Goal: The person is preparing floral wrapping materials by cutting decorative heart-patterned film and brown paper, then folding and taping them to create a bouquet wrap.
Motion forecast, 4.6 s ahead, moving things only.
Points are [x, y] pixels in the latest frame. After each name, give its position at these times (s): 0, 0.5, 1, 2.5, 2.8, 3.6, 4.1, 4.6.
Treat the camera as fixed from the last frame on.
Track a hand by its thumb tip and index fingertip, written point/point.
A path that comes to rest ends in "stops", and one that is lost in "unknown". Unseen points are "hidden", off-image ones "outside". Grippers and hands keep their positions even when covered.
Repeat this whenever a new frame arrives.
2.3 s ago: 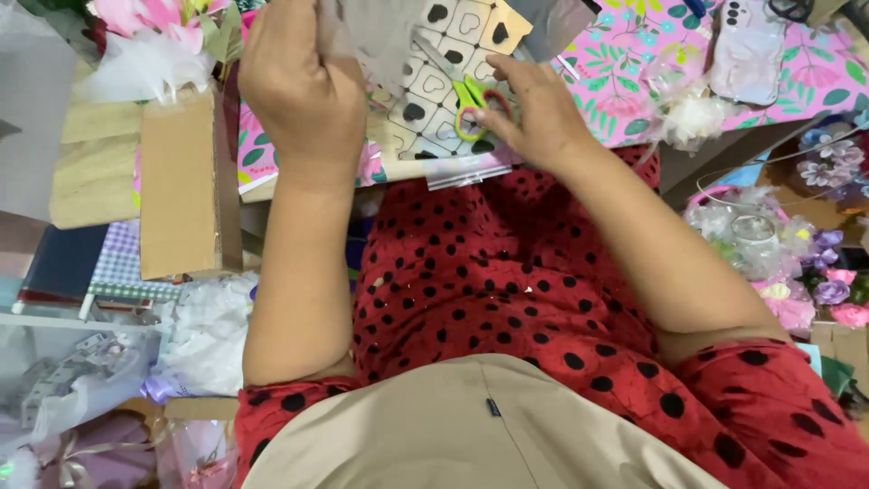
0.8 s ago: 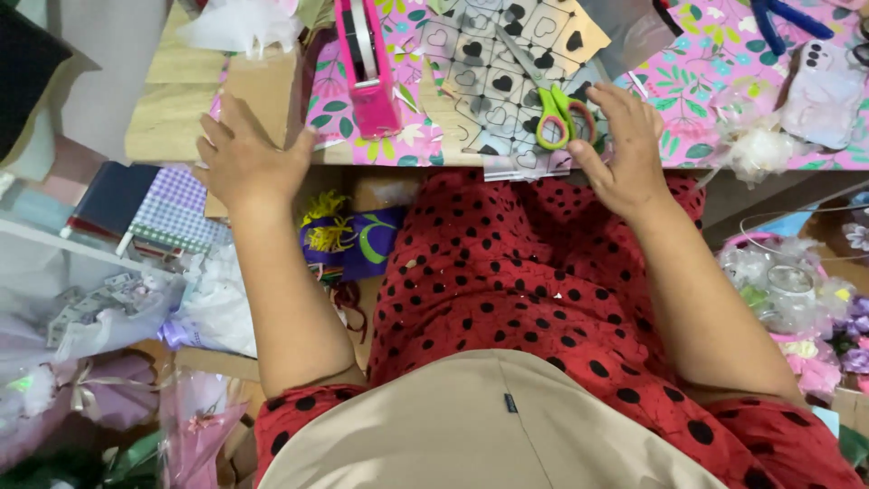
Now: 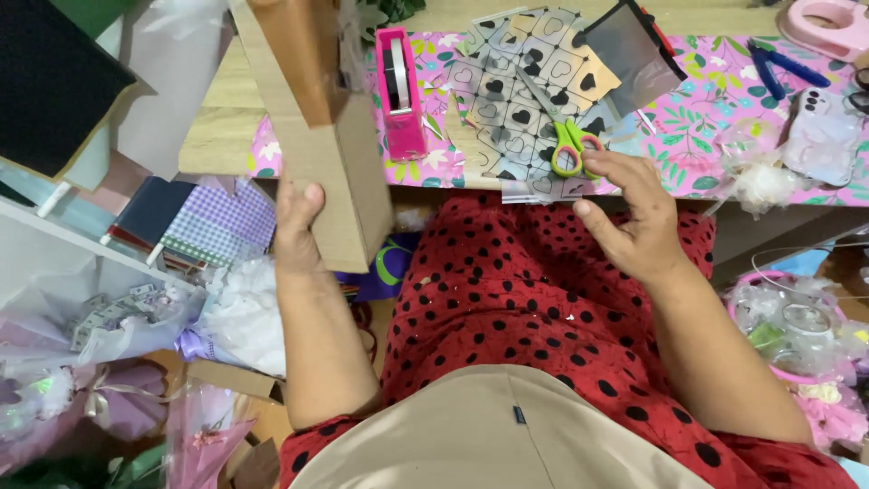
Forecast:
bouquet with cardboard base and brown paper wrap: [315, 102] [577, 135] [667, 182] [634, 198] [639, 195] [659, 198] [661, 198] [662, 188]
translucent heart-patterned film sheet: hidden [656, 107] [724, 194] [700, 182] [704, 182] [718, 185] [721, 188] [717, 178]
left hand: [318, 188]/[300, 138] [493, 243]/[539, 221] [557, 276]/[592, 257] [611, 267]/[579, 205] [620, 262]/[587, 202] [633, 257]/[606, 206] stops
right hand: [576, 201]/[585, 163] [639, 240]/[702, 180] [622, 250]/[817, 189] [654, 246]/[680, 229] [661, 243]/[669, 239] [653, 245]/[656, 244] [661, 240]/[670, 245] [652, 234]/[652, 236]

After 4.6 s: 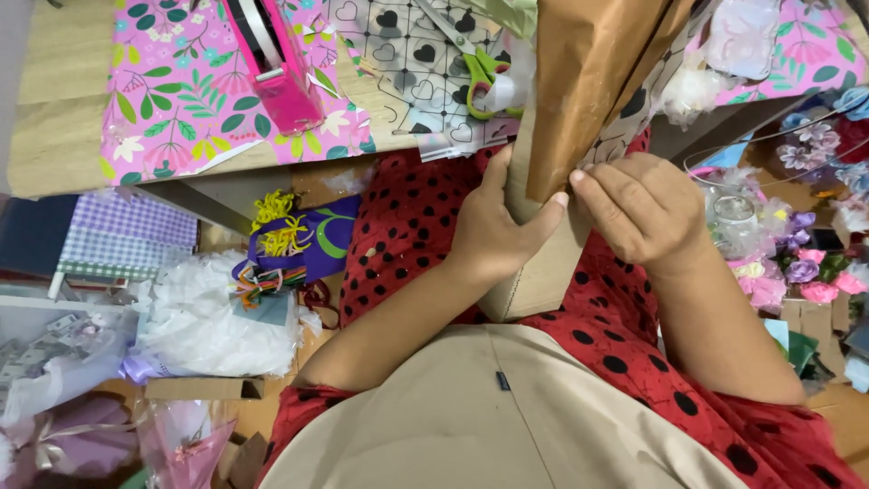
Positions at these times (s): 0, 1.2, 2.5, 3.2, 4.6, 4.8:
bouquet with cardboard base and brown paper wrap: [581, 120] [544, 130] [549, 131] [489, 131] [165, 79] [165, 79]
translucent heart-patterned film sheet: [638, 98] [609, 102] [685, 99] [679, 73] [599, 71] [587, 76]
left hand: [561, 201]/[521, 146] [541, 206]/[511, 157] [536, 212]/[498, 155] [449, 234]/[467, 176] [258, 106]/[246, 88] [479, 171]/[492, 169]
right hand: [577, 176]/[578, 178] [584, 208]/[626, 149] [763, 80]/[752, 87] [742, 84]/[744, 92] [734, 105]/[737, 108] [721, 111]/[724, 110]

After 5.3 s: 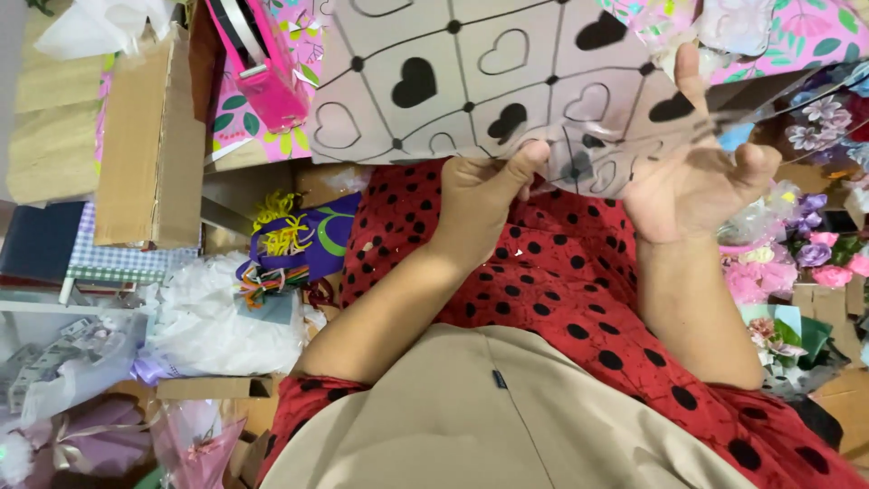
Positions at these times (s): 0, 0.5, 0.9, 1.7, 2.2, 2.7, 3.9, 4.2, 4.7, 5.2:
translucent heart-patterned film sheet: [502, 84] [457, 96] [429, 86] [490, 106] [428, 97] [437, 93] [434, 92] [438, 90] [430, 93] [422, 91]
strip of clear tape: [638, 136] [578, 149] [590, 176] [619, 131] [703, 54] [671, 61] [662, 70] [669, 64] [673, 55] hidden
left hand: [537, 151]/[537, 177] [532, 149]/[530, 143] [507, 151]/[505, 141] [506, 184]/[463, 205] [453, 178]/[451, 163] [464, 174]/[462, 158] [461, 172]/[458, 157] [463, 171]/[463, 157] [458, 172]/[454, 159] [450, 168]/[448, 160]
right hand: [758, 155]/[690, 50] [527, 187]/[534, 159] [577, 151]/[580, 160] [726, 70]/[735, 82] [759, 11]/[755, 19] [706, 67]/[677, 53] [659, 80]/[682, 47] [681, 56]/[681, 74] [695, 52]/[705, 49] [746, 41]/[745, 40]

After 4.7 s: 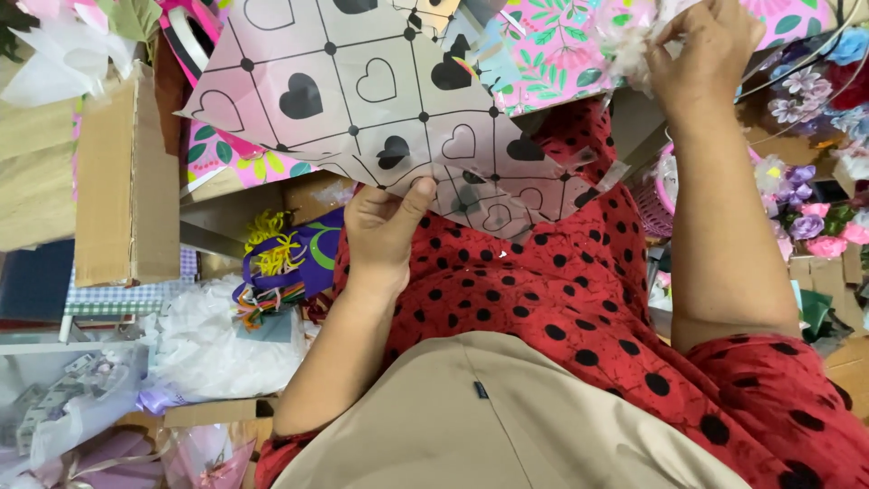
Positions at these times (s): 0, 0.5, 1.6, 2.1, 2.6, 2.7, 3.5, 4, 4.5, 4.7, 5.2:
translucent heart-patterned film sheet: [391, 111] [382, 111] [460, 207] [447, 199] [400, 190] [399, 187] [421, 173] [433, 185] [402, 192] [414, 189] [447, 205]
left hand: [426, 187]/[422, 174] [419, 184]/[417, 176] [469, 253]/[514, 253] [447, 207]/[478, 179] [417, 206]/[466, 171] [423, 203]/[469, 170] [427, 190]/[468, 158] [438, 206]/[486, 174] [416, 205]/[456, 175] [435, 198]/[477, 174] [494, 219]/[510, 191]
right hand: [659, 42]/[668, 39] [707, 28]/[705, 27] [543, 227]/[530, 236] [551, 221]/[551, 215] [734, 24]/[728, 35] [694, 31]/[685, 43] [510, 226]/[547, 168] [575, 173]/[579, 169] [679, 17]/outside [630, 76]/[632, 51] [570, 198]/[545, 135]

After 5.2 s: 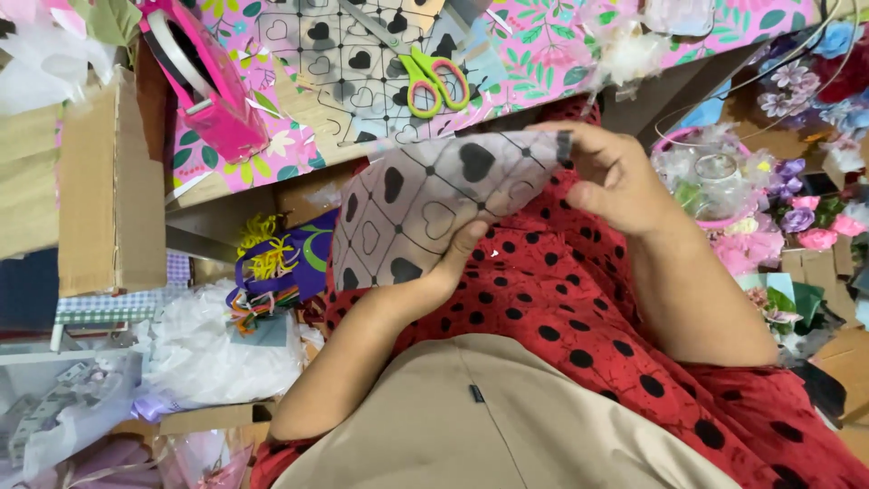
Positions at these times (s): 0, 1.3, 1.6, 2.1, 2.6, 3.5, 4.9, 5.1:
translucent heart-patterned film sheet: [437, 201] [401, 144] [396, 145] [394, 158] [403, 159] [506, 172] [490, 163] [491, 166]
left hand: [483, 214]/[500, 185] [436, 197]/[441, 255] [437, 193]/[443, 255] [434, 191]/[445, 258] [451, 192]/[485, 223] [467, 176]/[493, 153] [481, 162]/[474, 194] [479, 160]/[477, 191]
right hand: [561, 191]/[535, 127] [589, 198]/[598, 151] [544, 185]/[583, 123] [535, 175]/[580, 128] [521, 180]/[565, 111] [529, 163]/[530, 137] [501, 203]/[504, 191] [503, 216]/[505, 204]

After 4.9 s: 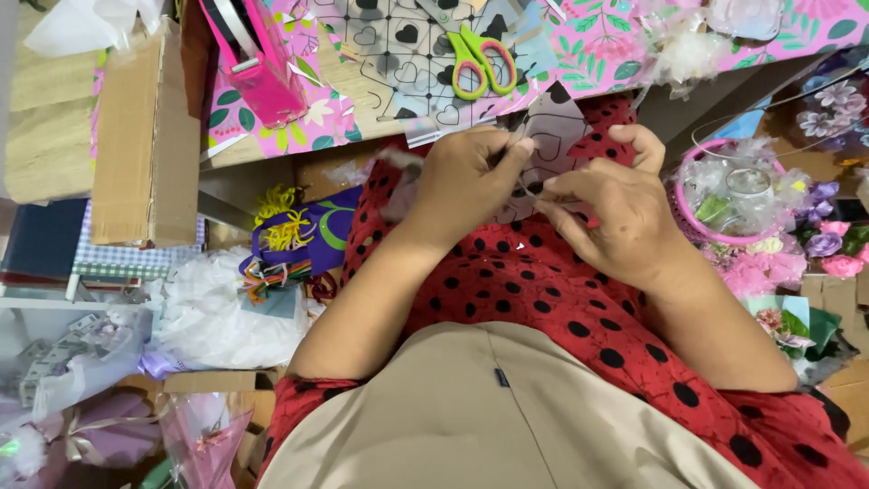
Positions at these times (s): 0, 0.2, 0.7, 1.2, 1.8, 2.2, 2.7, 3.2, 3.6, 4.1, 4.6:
translucent heart-patterned film sheet: [536, 152] [537, 155] [521, 178] [512, 173] [521, 230] [491, 191] [509, 182] [584, 259] [542, 266] [510, 104] [292, 42]
left hand: [527, 151]/[515, 183] [525, 149]/[518, 181] [524, 150]/[512, 94] [505, 196]/[508, 202] [532, 203]/[529, 205] [484, 178]/[487, 188] [484, 185]/[487, 190] [551, 288]/[581, 290] [543, 323]/[563, 318] [488, 230]/[398, 153] [316, 104]/[213, 88]
right hand: [541, 195]/[547, 182] [544, 207]/[548, 195] [568, 197]/[582, 146] [558, 223]/[566, 136] [547, 194]/[554, 187] [737, 83]/[734, 84] [682, 56]/[748, 1] [661, 176]/[548, 153] [602, 238]/[598, 131] [642, 139]/[707, 80] [499, 93]/[502, 51]

